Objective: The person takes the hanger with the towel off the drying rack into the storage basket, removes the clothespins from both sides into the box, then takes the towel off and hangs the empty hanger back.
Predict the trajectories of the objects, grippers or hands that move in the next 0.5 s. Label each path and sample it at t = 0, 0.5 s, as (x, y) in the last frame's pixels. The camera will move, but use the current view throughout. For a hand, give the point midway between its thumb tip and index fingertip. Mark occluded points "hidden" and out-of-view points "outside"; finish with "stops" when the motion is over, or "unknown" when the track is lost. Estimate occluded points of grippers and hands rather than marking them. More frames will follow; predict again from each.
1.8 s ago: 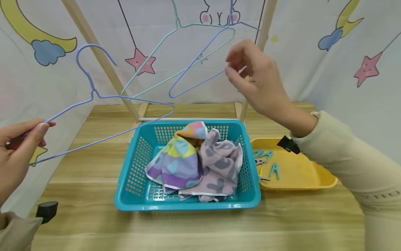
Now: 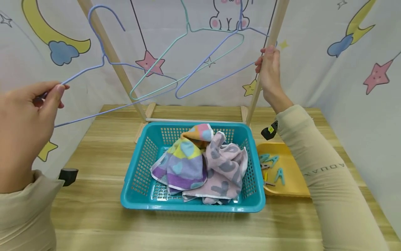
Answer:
blue wire hanger: (110, 85) (106, 58)
left hand: (63, 87) (58, 60)

